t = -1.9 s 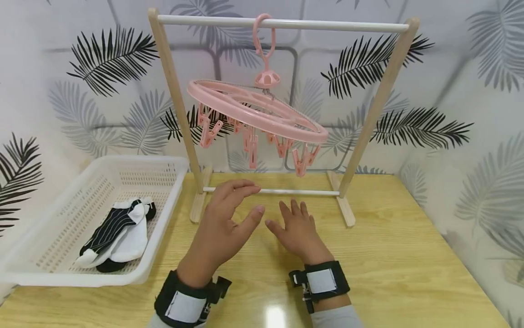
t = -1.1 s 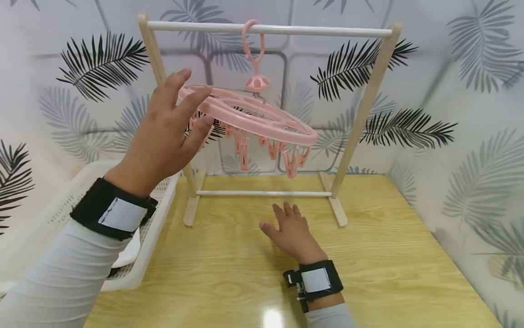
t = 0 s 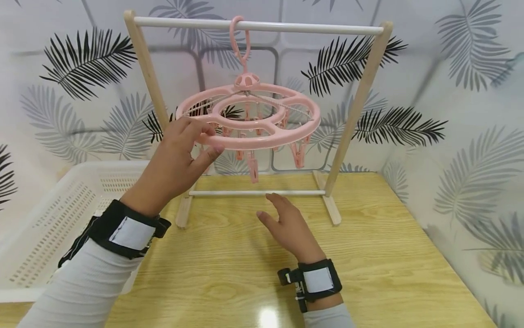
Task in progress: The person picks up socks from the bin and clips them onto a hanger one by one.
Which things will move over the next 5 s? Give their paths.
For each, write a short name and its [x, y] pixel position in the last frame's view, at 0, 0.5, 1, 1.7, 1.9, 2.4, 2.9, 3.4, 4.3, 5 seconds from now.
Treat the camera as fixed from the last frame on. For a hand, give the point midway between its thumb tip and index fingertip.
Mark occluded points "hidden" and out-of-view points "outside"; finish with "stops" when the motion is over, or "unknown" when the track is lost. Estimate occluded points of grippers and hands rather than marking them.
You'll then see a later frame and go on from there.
black sock with white stripes: [78, 245] [78, 245] [78, 245] [78, 245] [78, 245] [78, 245] [78, 245] [78, 245] [78, 245] [93, 230]
left hand: [222, 144] [218, 147] [217, 146] [216, 147] [217, 148] [215, 144] [204, 143] [191, 157] [135, 198] [129, 208]
right hand: [263, 200] [266, 179] [248, 160] [246, 164] [246, 165] [247, 166] [249, 167] stops

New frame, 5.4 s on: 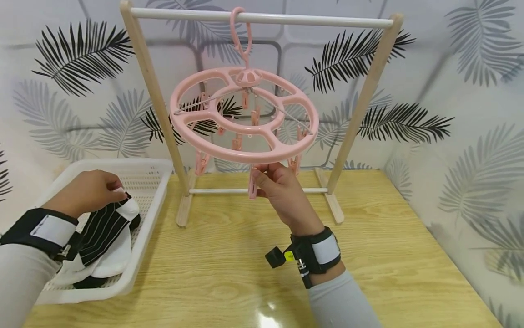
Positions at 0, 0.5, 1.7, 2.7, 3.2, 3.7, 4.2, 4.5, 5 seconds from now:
black sock with white stripes: [102, 231] [134, 204] [214, 238] [243, 234] [247, 229] [239, 237] [240, 228] stops
left hand: [136, 194] [151, 177] [225, 207] [252, 206] [252, 199] [250, 196] [248, 194] [242, 188] [242, 161]

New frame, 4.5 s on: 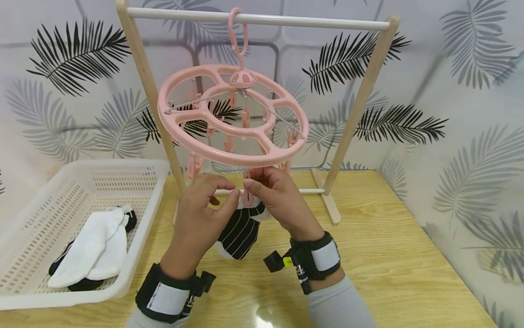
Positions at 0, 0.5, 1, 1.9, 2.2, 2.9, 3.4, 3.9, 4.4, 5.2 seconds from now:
pink round clip hanger: [234, 114] [234, 112] [249, 114] [248, 114] [248, 114] [243, 115] [246, 115] stops
black sock with white stripes: [241, 230] [239, 228] [237, 226] [249, 219] [212, 204] stops
left hand: [240, 188] [241, 161] [241, 160] [233, 161] [231, 162] [218, 163] [217, 164] [216, 163] stops
right hand: [248, 179] [245, 178] [242, 177] [247, 174] [251, 178] [292, 160] [274, 165] [264, 176] [261, 180] [260, 185]

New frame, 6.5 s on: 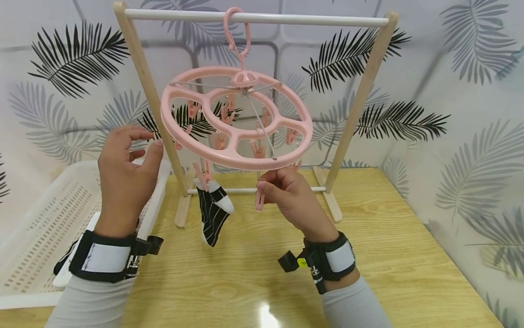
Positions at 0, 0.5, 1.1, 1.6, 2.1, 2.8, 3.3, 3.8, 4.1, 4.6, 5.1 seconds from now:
white ankle sock: [86, 232] [86, 232] [86, 232] [97, 243] [106, 222] [140, 189] hidden [215, 239] [230, 246] [241, 242] [245, 233]
left hand: [166, 142] [153, 163] [131, 209] [131, 213] [140, 192] [165, 168] [185, 179] [236, 211] [242, 214] [257, 211] [257, 203]

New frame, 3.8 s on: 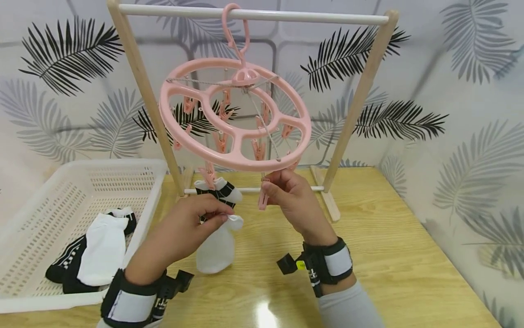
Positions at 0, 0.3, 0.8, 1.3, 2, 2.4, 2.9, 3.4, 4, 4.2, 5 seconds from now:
white ankle sock: [217, 246] [232, 252] [243, 247] [246, 237] [251, 237] [250, 232] [253, 231] [254, 235] [252, 218] [227, 220] [227, 220]
left hand: [234, 212] [241, 214] [255, 211] [256, 204] [257, 198] [252, 194] [275, 168] [270, 166] [259, 166] [256, 167] [242, 168]
right hand: [265, 183] [265, 184] [266, 184] [264, 183] [261, 184] [262, 184] [262, 182] [258, 182] [258, 183] [260, 183] [299, 168]

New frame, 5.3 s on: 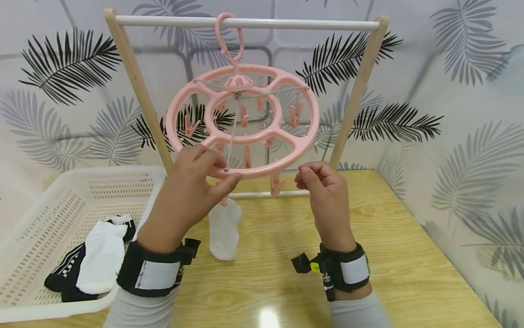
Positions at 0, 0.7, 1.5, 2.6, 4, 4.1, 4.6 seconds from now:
left hand: [234, 175] [228, 175] [226, 171] [213, 166] [132, 213] [129, 219] [115, 226]
right hand: [298, 169] [267, 179] [267, 187] [261, 189] stops

